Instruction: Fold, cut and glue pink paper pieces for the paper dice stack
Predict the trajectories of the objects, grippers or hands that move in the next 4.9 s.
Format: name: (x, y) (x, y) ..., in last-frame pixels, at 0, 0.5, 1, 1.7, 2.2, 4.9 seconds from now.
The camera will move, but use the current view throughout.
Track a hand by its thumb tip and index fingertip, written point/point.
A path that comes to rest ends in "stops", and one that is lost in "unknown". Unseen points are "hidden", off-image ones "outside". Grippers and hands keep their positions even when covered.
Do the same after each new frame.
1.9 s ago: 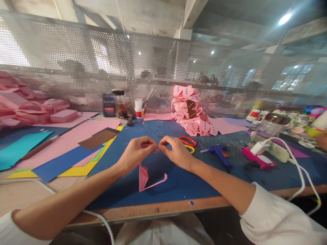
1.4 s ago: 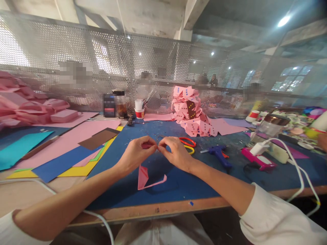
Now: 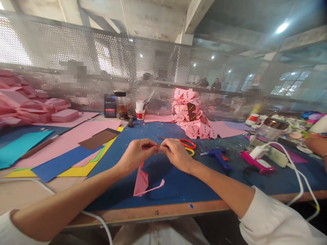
notched pink paper strip: (142, 178) (141, 177) (140, 178) (140, 179) (141, 171) (139, 132)
left hand: (158, 148)/(159, 150) (157, 147)/(158, 149) (158, 148)/(157, 151) (159, 147)/(157, 151) (153, 139)/(150, 142) (135, 130)/(133, 129)
right hand: (159, 147)/(162, 151) (160, 147)/(161, 151) (159, 149)/(159, 152) (158, 147)/(161, 153) (161, 149)/(160, 146) (219, 157)/(223, 152)

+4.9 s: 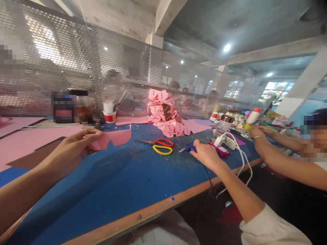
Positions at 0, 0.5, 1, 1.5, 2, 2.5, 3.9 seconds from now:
notched pink paper strip: (110, 137) (107, 136) (101, 132) (108, 139) stops
blue hot glue gun: (191, 147) (193, 133) (158, 118) (139, 133) (137, 141) stops
left hand: (105, 135)/(102, 135) (101, 132)/(98, 135) (92, 129)/(92, 131) (103, 135)/(101, 138) stops
right hand: (193, 150)/(195, 146) (197, 134)/(195, 137) (159, 126)/(159, 126) (138, 141)/(139, 142) (136, 147)/(141, 147) (136, 149)/(140, 148) (138, 148)/(143, 147)

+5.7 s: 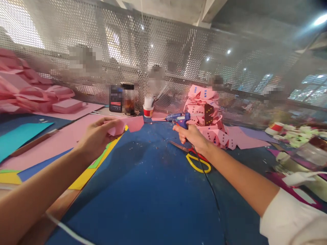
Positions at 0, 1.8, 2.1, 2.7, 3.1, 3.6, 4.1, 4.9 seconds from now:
notched pink paper strip: (127, 124) (131, 130) (141, 139) stops
blue hot glue gun: (180, 120) (174, 126) (180, 142) (176, 147) (175, 147) stops
left hand: (124, 121)/(120, 124) (127, 128)/(124, 131) (138, 134)/(134, 136) (140, 136)/(137, 137) (141, 136)/(138, 137) (141, 136)/(138, 137) (140, 135)/(137, 137) (139, 136)/(135, 136)
right hand: (173, 127)/(177, 133) (167, 133)/(170, 139) (170, 152)/(172, 156) (169, 157)/(170, 156) stops

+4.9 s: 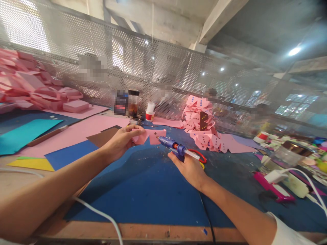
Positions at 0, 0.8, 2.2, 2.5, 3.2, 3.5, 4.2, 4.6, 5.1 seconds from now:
notched pink paper strip: (149, 135) (149, 135) (148, 135) (141, 129) (134, 124) (135, 125) (135, 125) (136, 126) (144, 133)
blue hot glue gun: (175, 146) (175, 146) (177, 143) (178, 143) (166, 141) (165, 140) (164, 141) (170, 139) (174, 145)
left hand: (147, 132)/(143, 133) (148, 132)/(142, 133) (146, 131)/(140, 132) (140, 126)/(135, 129) (133, 122)/(128, 122) (133, 122)/(128, 123) (133, 123)/(129, 124) (134, 123)/(129, 124) (143, 130)/(138, 131)
right hand: (170, 154)/(172, 151) (170, 153)/(172, 150) (170, 151)/(172, 158) (172, 150)/(173, 154) (162, 148)/(166, 151) (160, 147)/(164, 150) (160, 148)/(163, 150) (164, 145)/(166, 149) (168, 153)/(170, 153)

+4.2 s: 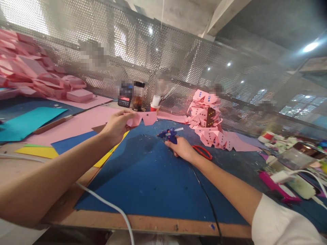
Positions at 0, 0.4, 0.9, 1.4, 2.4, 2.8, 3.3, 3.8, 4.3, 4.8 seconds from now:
notched pink paper strip: (142, 118) (143, 118) (152, 127) stops
blue hot glue gun: (170, 135) (177, 134) (182, 140) (179, 143) stops
left hand: (141, 115)/(136, 116) (142, 115)/(136, 116) (151, 123)/(146, 124) stops
right hand: (166, 142)/(169, 145) (171, 140)/(172, 144) (177, 148)/(177, 148) (176, 149)/(177, 147) stops

